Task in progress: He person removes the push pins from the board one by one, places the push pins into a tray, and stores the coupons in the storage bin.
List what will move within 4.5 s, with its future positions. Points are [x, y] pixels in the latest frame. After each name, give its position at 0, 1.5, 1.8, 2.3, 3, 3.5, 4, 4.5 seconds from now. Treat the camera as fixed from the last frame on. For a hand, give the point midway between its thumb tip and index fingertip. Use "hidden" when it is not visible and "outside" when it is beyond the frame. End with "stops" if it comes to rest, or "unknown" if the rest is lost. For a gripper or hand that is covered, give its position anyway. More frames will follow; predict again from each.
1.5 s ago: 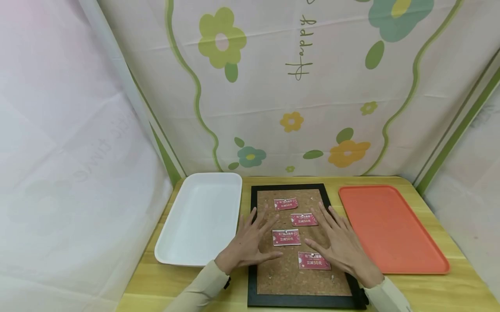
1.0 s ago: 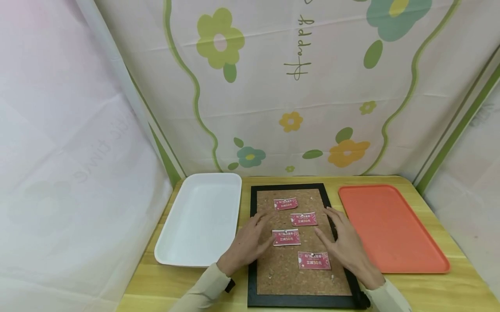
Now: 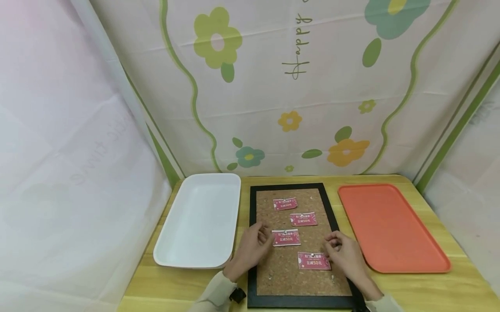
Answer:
left hand: [274, 234] [293, 253] [297, 255] [304, 258] stops
right hand: [326, 243] [317, 256] stops

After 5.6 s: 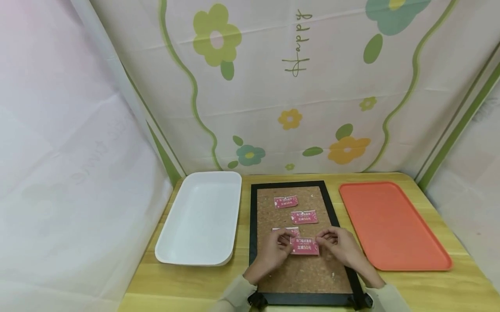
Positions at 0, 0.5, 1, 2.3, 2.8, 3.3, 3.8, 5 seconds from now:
pink coupon: [304, 246] [289, 227] [262, 212] [220, 191] [213, 194] [211, 195] [210, 195] hidden
small metal push pin: [316, 237] [328, 227] [344, 224] [381, 228] [386, 232] [386, 235] [386, 236] hidden
left hand: [296, 244] [279, 227] [252, 212] [210, 194] [204, 196] [200, 197] [200, 199] [216, 188]
right hand: [319, 240] [331, 230] [345, 226] [385, 230] [391, 235] [391, 239] [392, 240] [381, 225]

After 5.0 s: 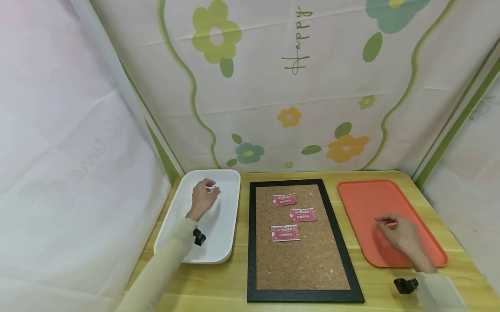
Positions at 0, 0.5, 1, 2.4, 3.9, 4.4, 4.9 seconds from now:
left hand: [216, 187] [236, 187] [252, 193] [278, 221] [280, 231] stops
right hand: [379, 223] [363, 219] [345, 216] [311, 224] [291, 230] stops

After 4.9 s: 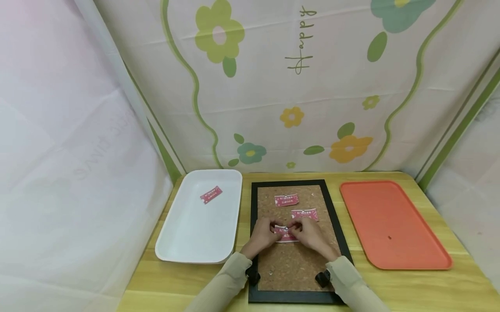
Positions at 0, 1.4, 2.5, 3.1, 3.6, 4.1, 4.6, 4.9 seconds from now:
pink coupon: [286, 234] [286, 234] [286, 234] [285, 234] [285, 232] [284, 226] [273, 214] [262, 204]
small metal push pin: [287, 228] [287, 227] [286, 226] [286, 226] [288, 225] [297, 216] [311, 212] [318, 211]
left hand: [283, 231] [283, 233] [284, 232] [281, 231] [277, 228] [276, 221] [265, 209] [253, 201]
right hand: [289, 231] [288, 230] [287, 230] [287, 230] [290, 229] [300, 219] [313, 213] [320, 214]

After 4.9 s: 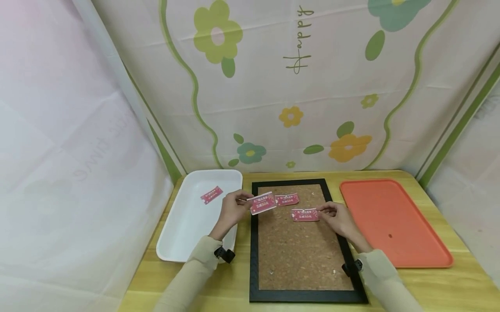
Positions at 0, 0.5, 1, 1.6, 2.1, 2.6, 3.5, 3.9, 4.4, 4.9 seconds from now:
pink coupon: [262, 203] [244, 195] [229, 191] [219, 195] [216, 198] stops
small metal push pin: [318, 210] [334, 212] [351, 217] [368, 222] [373, 225] [377, 227] hidden hidden hidden hidden
left hand: [253, 201] [234, 194] [219, 192] [209, 197] [206, 199] [205, 201] [202, 200] [210, 191] [232, 184] [249, 186]
right hand: [320, 213] [338, 213] [353, 219] [370, 225] [377, 228] [382, 231] [382, 226] [374, 219] [359, 209] [347, 203]

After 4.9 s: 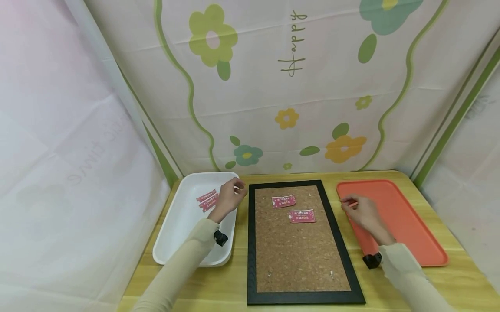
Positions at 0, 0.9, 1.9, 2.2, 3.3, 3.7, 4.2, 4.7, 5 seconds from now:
left hand: [246, 188] [267, 200] [283, 212] [286, 213] [294, 216] stops
right hand: [343, 204] [323, 208] [309, 212] [306, 214] stops

